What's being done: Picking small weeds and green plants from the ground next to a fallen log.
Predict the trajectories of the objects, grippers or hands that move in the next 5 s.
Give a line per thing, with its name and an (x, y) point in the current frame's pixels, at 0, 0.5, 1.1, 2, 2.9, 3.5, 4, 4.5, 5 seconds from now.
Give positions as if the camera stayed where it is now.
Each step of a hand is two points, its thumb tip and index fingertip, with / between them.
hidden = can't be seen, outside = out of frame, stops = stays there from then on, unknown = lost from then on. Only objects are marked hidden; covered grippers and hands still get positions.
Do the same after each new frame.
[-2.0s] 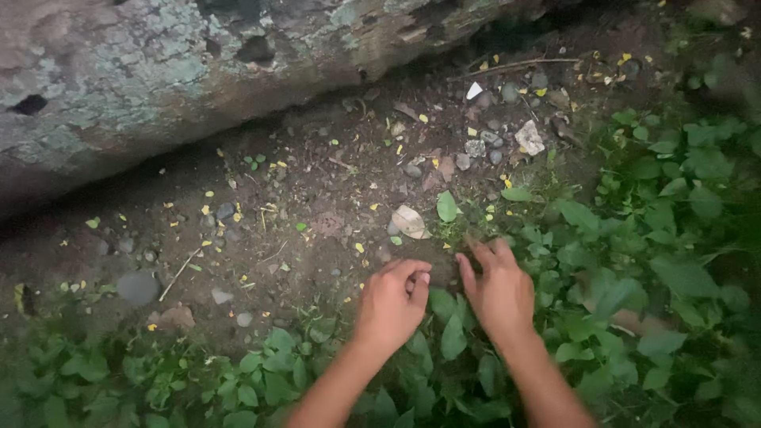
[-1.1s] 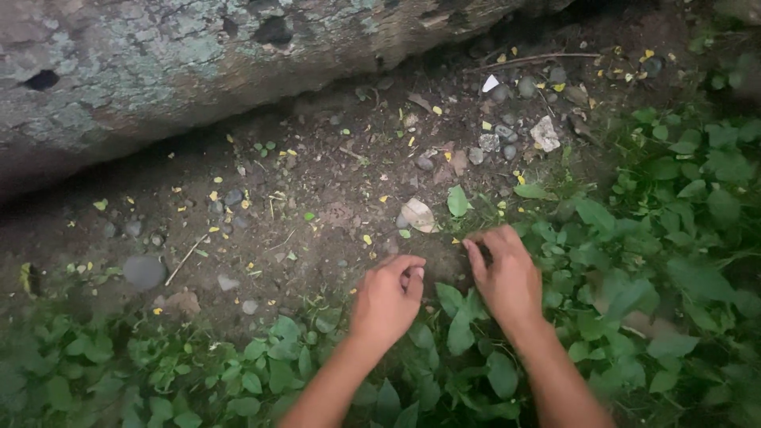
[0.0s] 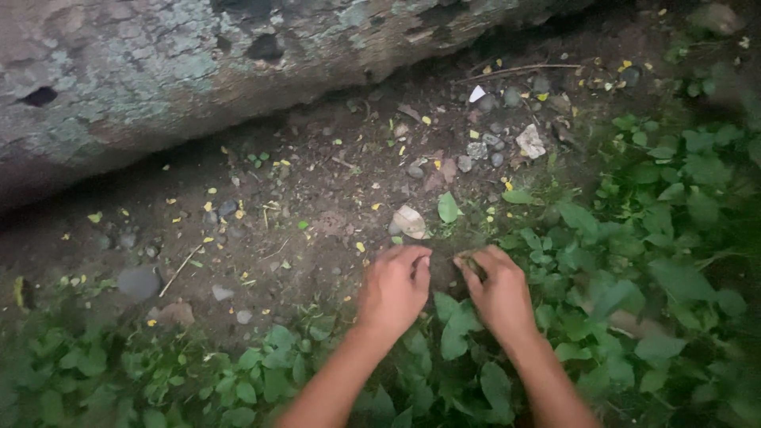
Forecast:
small tuft of grassy weeds: (472, 264) (503, 263) (510, 265) (505, 256) (509, 239) (510, 244) (507, 225) (491, 212) (494, 215)
light green oval leaf: (448, 207) (448, 207) (455, 204) (460, 233) stops
left hand: (424, 261)/(425, 252) (459, 238)/(459, 222) (458, 237)/(457, 237) (447, 261)/(444, 255) (451, 266)/(447, 263) (445, 263)/(442, 259) (447, 265)/(442, 262) (430, 270)/(427, 265) (414, 268)/(410, 264)
right hand: (460, 265)/(464, 256) (489, 258)/(494, 254) (497, 260)/(501, 254) (500, 262)/(501, 230) (501, 246)/(500, 236) (508, 247)/(505, 237) (501, 232)/(511, 222) (488, 222)/(493, 209) (493, 221)/(496, 212)

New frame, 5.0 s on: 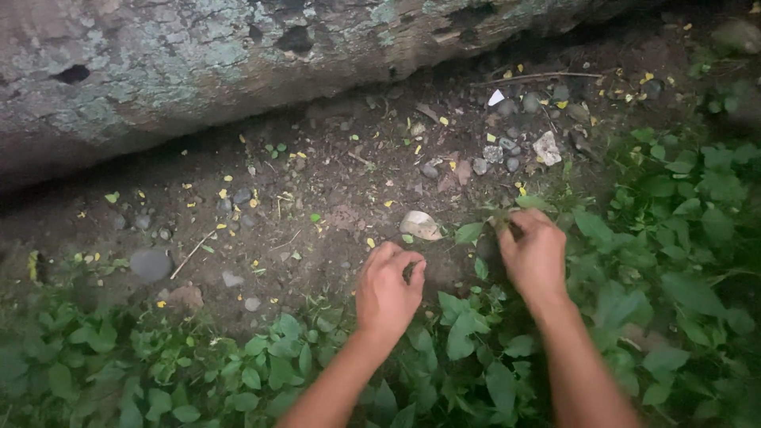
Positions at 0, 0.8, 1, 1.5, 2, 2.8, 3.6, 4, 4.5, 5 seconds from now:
small tuft of grassy weeds: (502, 221) (457, 230) (456, 234) (474, 241) (475, 244) (471, 224) (458, 229) (460, 234) (455, 211) (471, 239)
pale dry leaf: (421, 226) (421, 226) (421, 226) (421, 226) (421, 226) (421, 226) (418, 223) (416, 224) (402, 238) (402, 238)
light green oval leaf: (468, 233) hidden hidden hidden hidden hidden hidden hidden hidden (446, 242)
left hand: (420, 266)/(416, 261) (410, 263)/(406, 259) (408, 262)/(406, 256) (425, 252)/(424, 235) (427, 251)/(426, 249) (416, 254)/(418, 248) (412, 265)/(412, 257) (411, 265)/(410, 257) (418, 265)/(416, 257) (410, 264)/(408, 259)
right hand: (500, 226)/(504, 217) (463, 240)/(461, 226) (463, 238)/(464, 230) (476, 247)/(479, 236) (476, 251)/(478, 241) (467, 226)/(474, 221) (461, 236)/(466, 229) (459, 239)/(462, 231) (457, 220)/(459, 205) (469, 246)/(477, 239)

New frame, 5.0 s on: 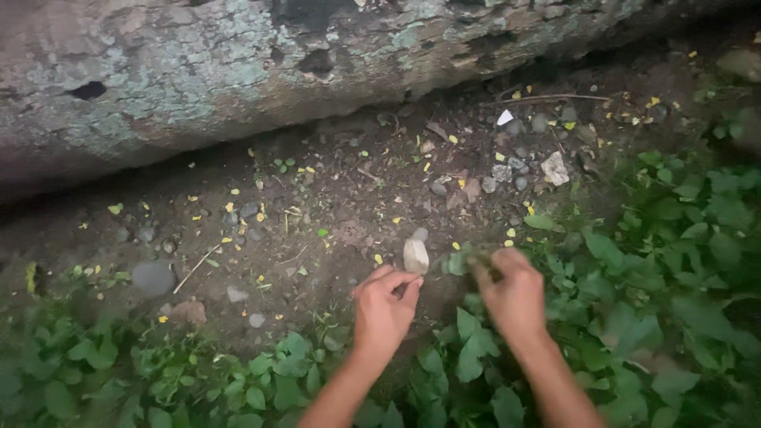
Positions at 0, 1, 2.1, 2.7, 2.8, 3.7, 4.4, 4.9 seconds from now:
small tuft of grassy weeds: (478, 258) (489, 217) (93, 140) hidden hidden hidden hidden hidden
bunch of leafy green weeds: hidden hidden hidden hidden hidden (561, 256) (561, 256) (543, 247)
left hand: (417, 283)/(414, 277) (419, 287)/(418, 281) outside outside outside (470, 391)/(464, 371) (671, 398)/(696, 388) (582, 297)/(582, 291)
right hand: (475, 266)/(484, 259) (497, 232)/(502, 219) (63, 166)/(108, 161) outside outside (479, 410)/(482, 383) (615, 372)/(626, 348) (599, 387)/(609, 361)

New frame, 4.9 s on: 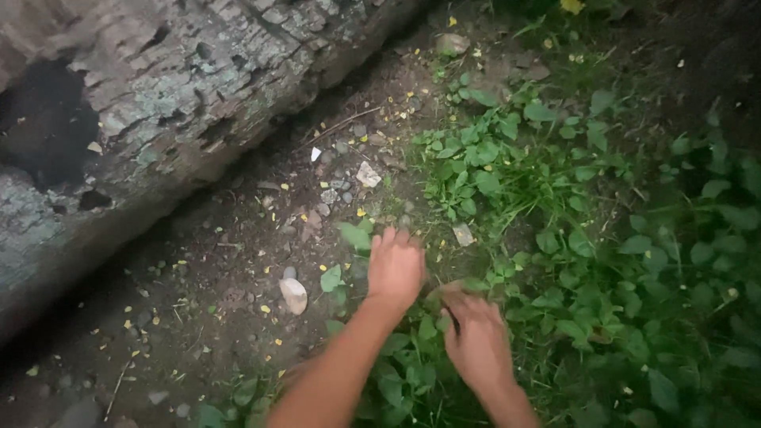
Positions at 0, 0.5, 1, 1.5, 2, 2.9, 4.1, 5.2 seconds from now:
bunch of leafy green weeds: (371, 238) (370, 241) (379, 254) (378, 257) (347, 317) (296, 369) (339, 397) (337, 399)
left hand: (413, 257)/(414, 253) (413, 259)/(410, 261) (430, 263)/(425, 267) (428, 275)/(431, 270) (393, 304)/(388, 308) (304, 356)/(303, 356) (336, 384)/(347, 381) (332, 375)/(340, 374)
right hand: (447, 316)/(447, 292) (449, 257)/(441, 248) (435, 248)/(435, 268) (433, 258)/(428, 261) (440, 295)/(434, 297) (417, 393)/(409, 372) (378, 366)/(392, 357) (393, 362)/(397, 351)

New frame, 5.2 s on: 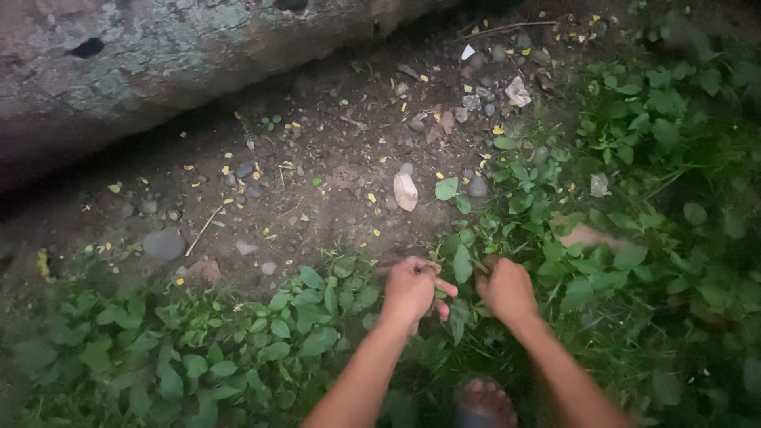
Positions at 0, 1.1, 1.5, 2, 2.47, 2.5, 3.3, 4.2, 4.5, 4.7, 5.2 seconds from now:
bunch of leafy green weeds: (430, 289) (462, 285) (467, 284) (472, 284) (471, 283) (470, 282) (476, 268) (407, 241) (426, 231) (429, 233) (404, 242)
left hand: (432, 266)/(438, 269) (471, 273)/(471, 277) (467, 279)/(463, 286) (465, 280)/(467, 283) (469, 283)/(472, 282) (469, 284)/(472, 282) (482, 260)/(486, 265) (410, 227)/(420, 231) (429, 224)/(438, 223) (434, 223)/(441, 225) (409, 237)/(417, 237)
right hand: (479, 276)/(483, 269) (485, 278)/(480, 282) (483, 292)/(479, 285) (479, 297)/(483, 289) (481, 300)/(483, 284) (481, 301)/(483, 284) (496, 281)/(501, 274) (453, 215)/(467, 208) (454, 214)/(467, 210) (459, 212)/(466, 211) (462, 218)/(469, 215)

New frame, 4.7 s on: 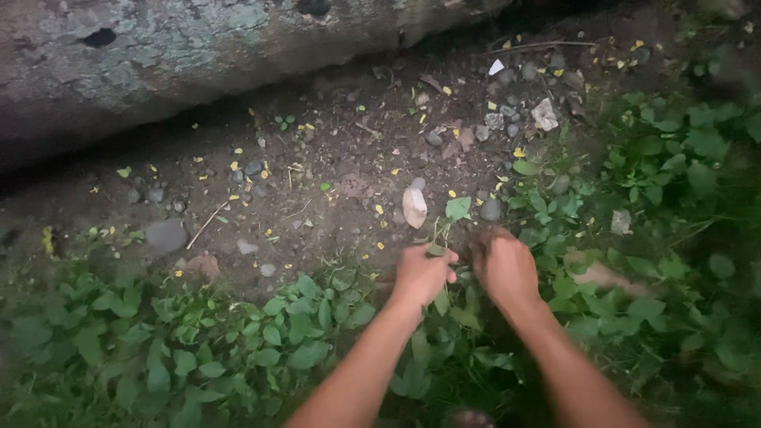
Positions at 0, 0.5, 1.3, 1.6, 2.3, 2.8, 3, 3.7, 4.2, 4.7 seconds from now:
bunch of leafy green weeds: (439, 264) (412, 269) (378, 262) (403, 294) (429, 308) (436, 310) (439, 313) (339, 208) outside hidden
left hand: (445, 255)/(453, 258) (417, 265)/(425, 266) (383, 258)/(391, 261) (414, 295)/(414, 301) (438, 306)/(437, 306) (441, 309)/(440, 316) (444, 304)/(442, 307) (323, 188)/(353, 179) outside unknown
right hand: (473, 247)/(481, 247) (476, 253)/(483, 251) (468, 268)/(474, 264) (450, 303)/(463, 301) (453, 309)/(457, 312) (450, 325)/(453, 317) (451, 328)/(457, 320) (315, 233)/(330, 184) outside unknown

